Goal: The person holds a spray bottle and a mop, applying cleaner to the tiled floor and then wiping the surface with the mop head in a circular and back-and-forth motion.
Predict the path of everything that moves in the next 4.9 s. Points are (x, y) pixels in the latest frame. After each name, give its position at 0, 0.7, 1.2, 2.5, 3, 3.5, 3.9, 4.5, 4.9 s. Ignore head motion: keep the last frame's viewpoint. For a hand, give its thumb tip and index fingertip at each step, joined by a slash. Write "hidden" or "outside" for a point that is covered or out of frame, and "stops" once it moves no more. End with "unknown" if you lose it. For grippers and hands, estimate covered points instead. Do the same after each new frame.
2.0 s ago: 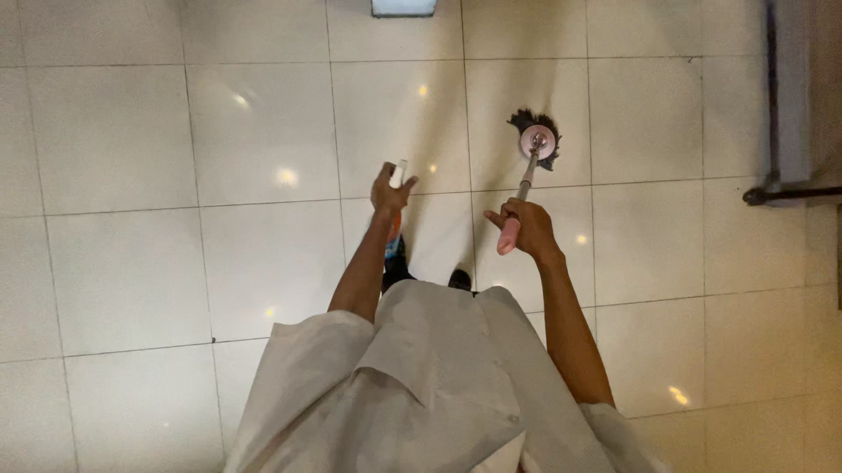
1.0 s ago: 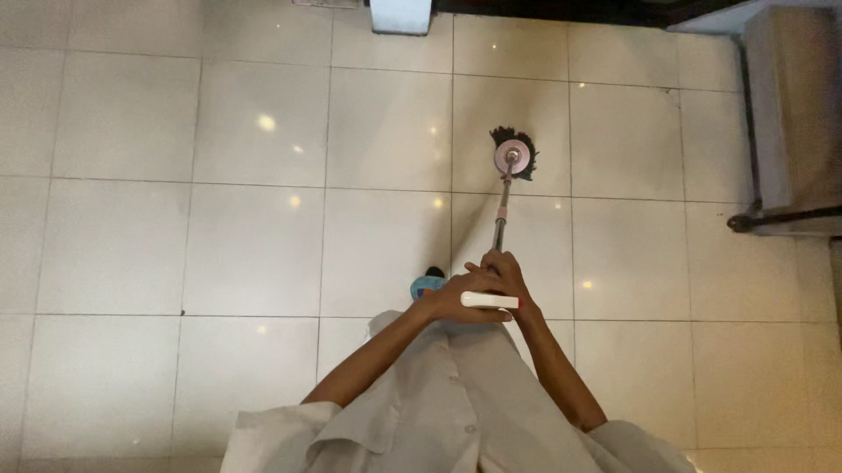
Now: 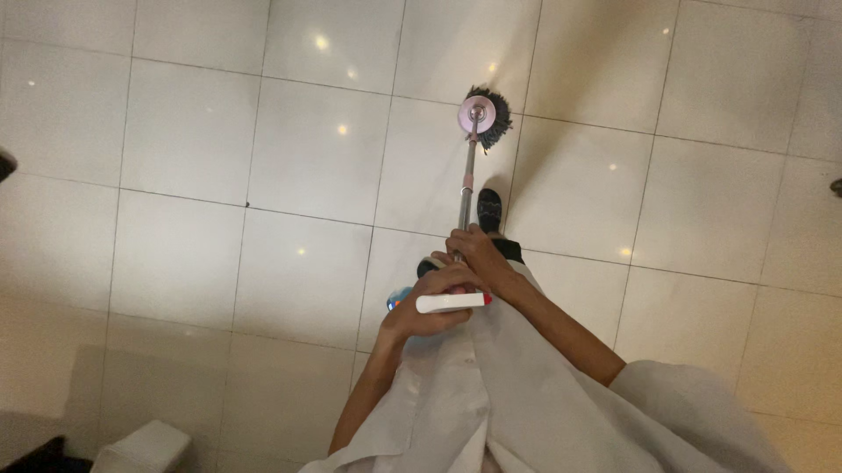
pink spin mop with metal handle: (470, 171) outside (528, 54) (529, 58) (514, 117) (530, 5) (504, 95) (500, 55) outside
blue spray bottle with white trigger head: (426, 304) (498, 111) (491, 176) (491, 185) (490, 244) (509, 123) (475, 222) (476, 176) (486, 114)
left hand: (467, 314)/(483, 291) (531, 106)/(541, 86) (535, 180)/(543, 160) (534, 192)/(546, 174) (530, 268)/(542, 250) (545, 127)/(556, 111) (511, 237)/(531, 220) (509, 185)/(522, 168) (518, 113)/(532, 97)
right hand: (438, 258)/(454, 257) (512, 92)/(509, 79) (502, 142)/(510, 142) (509, 134)/(508, 152) (496, 215)/(503, 213) (513, 99)/(516, 86) (488, 183)/(493, 193) (485, 145)/(492, 154) (492, 81)/(494, 91)

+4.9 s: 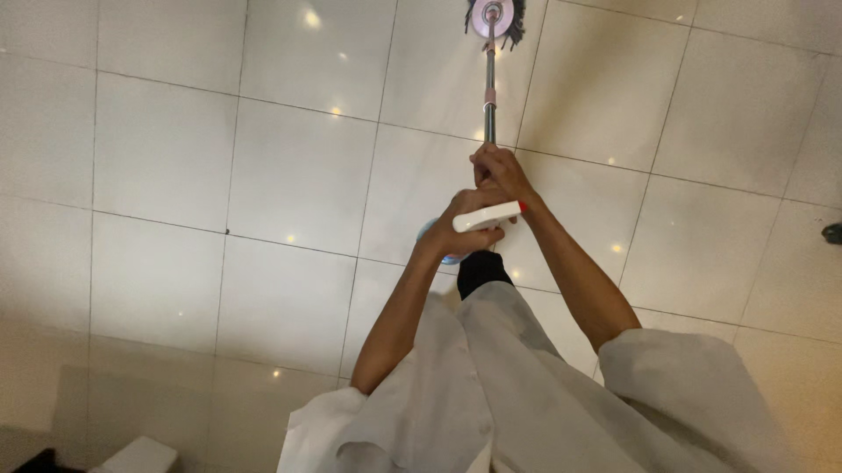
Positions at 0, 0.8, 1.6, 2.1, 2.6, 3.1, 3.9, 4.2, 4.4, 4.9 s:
pink spin mop with metal handle: (491, 89) (450, 200) (451, 180) (442, 189) (457, 92) (428, 231) (453, 87) (441, 168) (429, 225) (442, 131)
blue spray bottle with white trigger head: (462, 230) (423, 352) (420, 333) (412, 337) (444, 234) (390, 384) (439, 227) (409, 317) (387, 387) (413, 278)
left hand: (495, 232)/(510, 217) (460, 366)/(471, 348) (459, 349)/(475, 328) (456, 348)/(467, 328) (477, 234)/(488, 218) (435, 399)/(451, 376) (473, 228)/(482, 216) (452, 327)/(465, 310) (430, 399)/(443, 378) (449, 280)/(460, 254)
right hand: (476, 162)/(478, 168) (441, 294)/(442, 282) (437, 259)/(438, 259) (432, 253)/(439, 268) (449, 167)/(461, 186) (414, 306)/(418, 301) (445, 158)/(454, 172) (426, 243)/(429, 242) (413, 290)/(422, 303) (426, 203)/(437, 214)

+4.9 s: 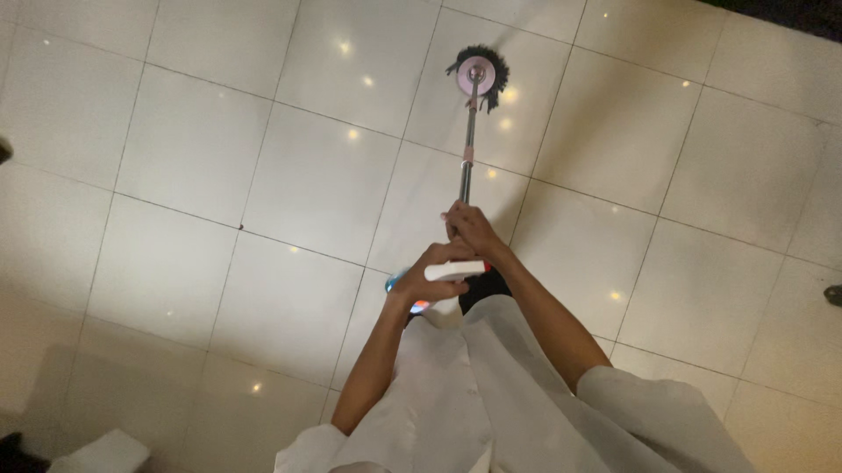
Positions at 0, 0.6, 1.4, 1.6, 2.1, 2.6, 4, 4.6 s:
pink spin mop with metal handle: (470, 147) (461, 198) (476, 122) (485, 105) (444, 236) (462, 165) (458, 132) (431, 216)
blue spray bottle with white trigger head: (429, 281) (408, 344) (447, 254) (465, 236) (393, 392) (431, 306) (438, 266) (389, 370)
left hand: (464, 287)/(477, 263) (450, 360)/(461, 339) (488, 251)/(492, 243) (500, 239)/(508, 226) (438, 406)/(455, 387) (467, 316)/(478, 299) (475, 276)/(486, 252) (432, 387)/(446, 365)
right hand: (444, 215)/(454, 227) (431, 267)/(441, 282) (455, 191)/(465, 208) (472, 175)/(480, 188) (418, 304)/(429, 317) (447, 239)/(454, 258) (451, 203)/(457, 223) (419, 282)/(425, 297)

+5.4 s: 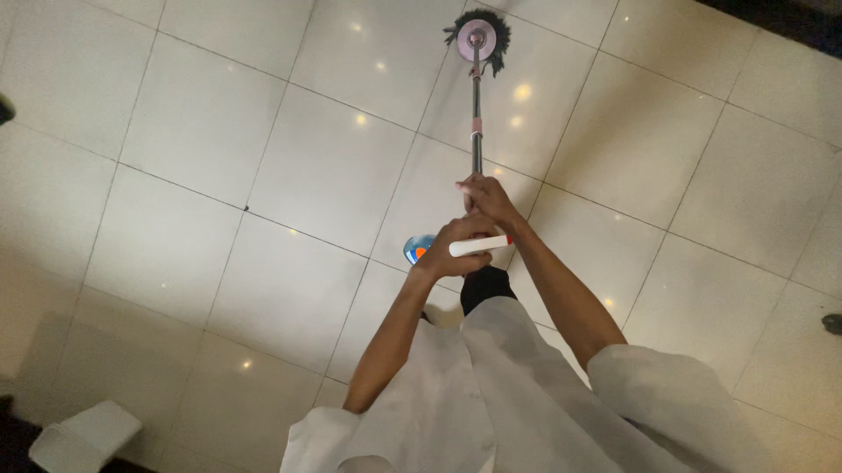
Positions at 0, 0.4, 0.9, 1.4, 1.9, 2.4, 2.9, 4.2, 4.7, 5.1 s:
pink spin mop with metal handle: (476, 117) (458, 204) (448, 202) (479, 122) (440, 239) (470, 129) (459, 181) (462, 180) (445, 235) (472, 106)
blue spray bottle with white trigger head: (450, 250) (415, 356) (397, 354) (456, 255) (389, 398) (437, 264) (407, 324) (411, 320) (401, 390) (439, 235)
left hand: (486, 255)/(494, 238) (455, 372)/(466, 354) (437, 360)/(448, 343) (495, 261)/(505, 242) (431, 405)/(441, 387) (471, 269)/(479, 254) (449, 337)/(459, 323) (453, 335)/(470, 312) (444, 411)/(454, 392) (478, 243)/(485, 227)
right hand: (458, 185)/(468, 205) (437, 269)/(445, 283) (416, 275)/(430, 296) (472, 180)/(474, 197) (418, 301)/(427, 315) (447, 198)/(456, 213) (426, 250)/(437, 271) (435, 265)/(438, 261) (426, 325)/(437, 322) (450, 184)/(455, 192)

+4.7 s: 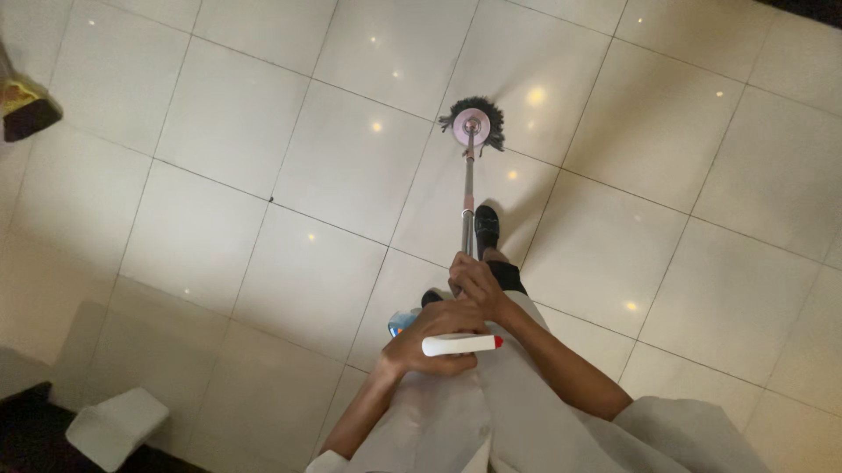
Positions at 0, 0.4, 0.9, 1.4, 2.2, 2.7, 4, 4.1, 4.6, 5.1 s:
pink spin mop with metal handle: (468, 194) (491, 78) (458, 168) (440, 168) (455, 78) (420, 170) (418, 165) (422, 151) (464, 43) (424, 150)
blue spray bottle with white trigger head: (429, 338) (461, 199) (417, 315) (393, 311) (405, 210) (348, 305) (361, 307) (366, 290) (430, 161) (351, 282)
left hand: (471, 357)/(480, 339) (500, 205)/(507, 190) (458, 330)/(468, 311) (430, 315)/(441, 301) (443, 217)/(454, 202) (388, 324)/(401, 307) (399, 333)/(416, 314) (402, 311)/(419, 293) (464, 166)/(478, 148) (386, 304)/(404, 286)
right hand: (450, 289)/(460, 286) (470, 161)/(475, 169) (437, 269)/(450, 272) (412, 261)/(418, 251) (428, 188)/(439, 184) (396, 267)/(400, 271) (394, 268)/(404, 273) (402, 253)/(415, 256) (447, 127)/(458, 142) (389, 233)/(398, 252)

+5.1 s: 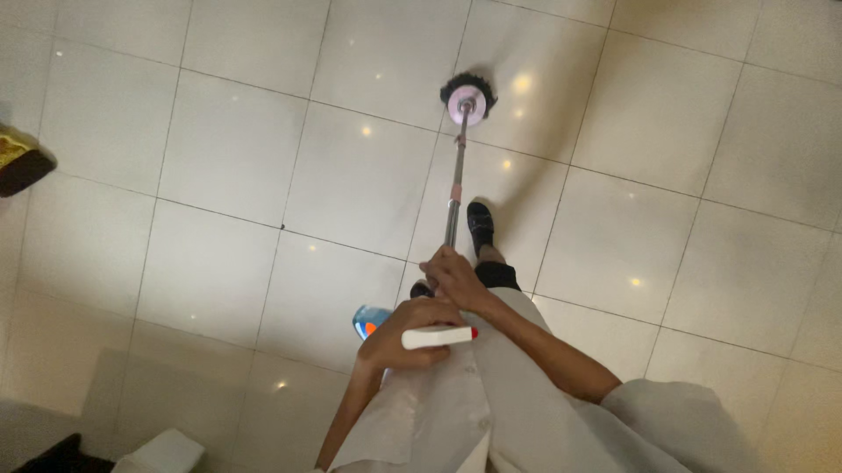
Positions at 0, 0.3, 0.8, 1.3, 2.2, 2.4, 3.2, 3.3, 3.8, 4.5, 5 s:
pink spin mop with metal handle: (457, 184) (456, 194) (490, 62) (486, 132) (500, 66) (501, 77) (474, 167) (482, 142) (513, 84) (492, 170) (528, 72)
blue spray bottle with white trigger head: (405, 332) (401, 345) (453, 190) (453, 272) (469, 191) (472, 207) (420, 305) (426, 274) (470, 211) (432, 302) (475, 187)
left hand: (444, 351)/(460, 331) (439, 355)/(451, 340) (487, 188)/(503, 172) (489, 282)/(505, 268) (508, 196)/(519, 176) (508, 212)/(522, 191) (457, 316)/(466, 303) (466, 284)/(477, 270) (505, 217)/(519, 203) (469, 320)/(484, 306) (513, 196)/(529, 179)
right hand: (425, 267)/(434, 283) (424, 275)/(435, 294) (465, 139)/(469, 155) (485, 234)/(472, 227) (479, 160)/(490, 161) (482, 172)/(495, 170) (441, 259)/(455, 266) (447, 233)/(460, 238) (488, 178)/(495, 177) (456, 266)/(469, 266) (491, 164)/(503, 163)

